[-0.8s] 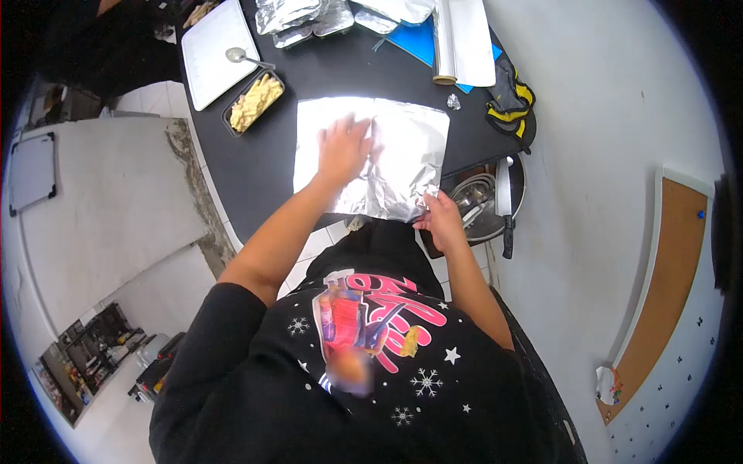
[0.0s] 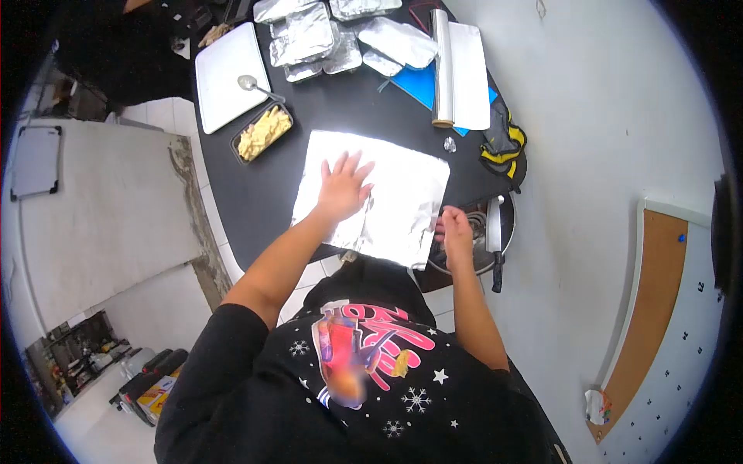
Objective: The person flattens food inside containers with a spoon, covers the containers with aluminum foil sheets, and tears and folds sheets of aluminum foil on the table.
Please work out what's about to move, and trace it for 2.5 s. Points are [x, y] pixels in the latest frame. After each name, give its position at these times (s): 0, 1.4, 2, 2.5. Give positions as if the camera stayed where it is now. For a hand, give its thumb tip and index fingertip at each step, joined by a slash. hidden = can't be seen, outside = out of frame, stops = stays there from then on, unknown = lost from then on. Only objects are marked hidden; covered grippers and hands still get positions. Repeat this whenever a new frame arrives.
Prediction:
left hand: [368, 187]/[372, 163] [383, 145]/[366, 145] [365, 164]/[367, 145] [365, 169]/[369, 146]
right hand: [446, 212]/[441, 211] [437, 180]/[433, 192] [442, 182]/[437, 193] [439, 188]/[430, 206]

